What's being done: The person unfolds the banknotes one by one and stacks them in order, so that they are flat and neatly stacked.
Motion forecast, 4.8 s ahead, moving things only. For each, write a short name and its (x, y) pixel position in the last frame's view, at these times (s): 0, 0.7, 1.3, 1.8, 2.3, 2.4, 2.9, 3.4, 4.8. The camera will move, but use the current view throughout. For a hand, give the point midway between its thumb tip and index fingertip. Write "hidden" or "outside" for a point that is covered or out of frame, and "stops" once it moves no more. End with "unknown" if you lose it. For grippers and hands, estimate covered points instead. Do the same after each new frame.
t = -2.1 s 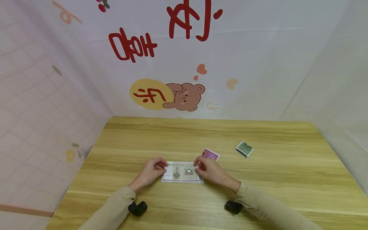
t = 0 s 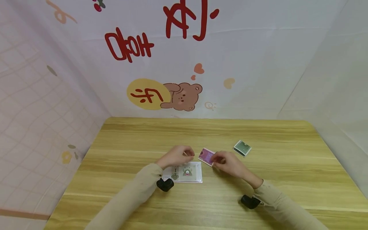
magenta banknote: (208, 157) (208, 158) (208, 158) (209, 160) (208, 158) (208, 157) (209, 151) (207, 151) (192, 155)
left hand: (194, 158) (199, 156) (203, 155) (207, 157) (205, 151) (204, 149) (207, 151) (202, 150) (178, 155)
right hand: (214, 164) (212, 161) (211, 161) (211, 164) (211, 162) (211, 162) (212, 154) (213, 149) (206, 155)

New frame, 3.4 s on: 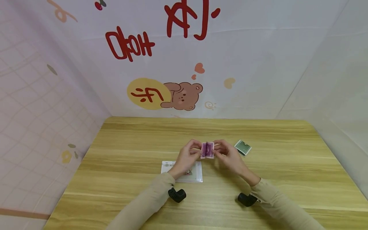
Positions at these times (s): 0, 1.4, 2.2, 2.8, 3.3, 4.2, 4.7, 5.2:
magenta banknote: (208, 150) (192, 155) (183, 163) (181, 170) (181, 170) (182, 171) (178, 171) (178, 171)
left hand: (202, 150) (178, 155) (169, 164) (167, 170) (167, 170) (167, 169) (175, 164) (183, 160)
right hand: (213, 149) (207, 154) (197, 163) (194, 169) (193, 170) (197, 170) (212, 166) (230, 163)

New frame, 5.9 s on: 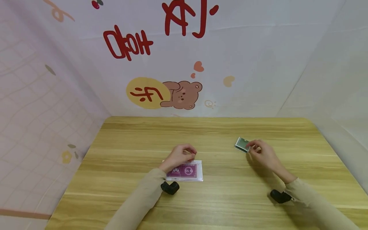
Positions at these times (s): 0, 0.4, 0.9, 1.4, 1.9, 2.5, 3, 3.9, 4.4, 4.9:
dark green banknote: (243, 145) (242, 145) (237, 146) (232, 149) (231, 150) (229, 150) (226, 148) (221, 148) (215, 149) (212, 150)
left hand: (196, 155) (206, 153) (219, 152) (227, 148) (229, 147) (227, 148) (225, 145) (222, 143) (212, 141) (201, 143)
right hand: (251, 149) (248, 145) (242, 147) (237, 149) (236, 151) (236, 149) (232, 150) (224, 148) stops

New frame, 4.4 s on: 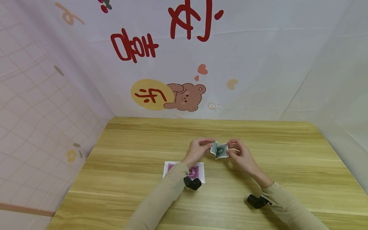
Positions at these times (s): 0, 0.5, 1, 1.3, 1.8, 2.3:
dark green banknote: (218, 151) (215, 152) (208, 152) (203, 156) (194, 162) (186, 170)
left hand: (215, 143) (203, 145) (196, 148) (190, 152) (182, 159) (173, 167)
right hand: (228, 149) (229, 150) (223, 153) (218, 156) (209, 162) (199, 170)

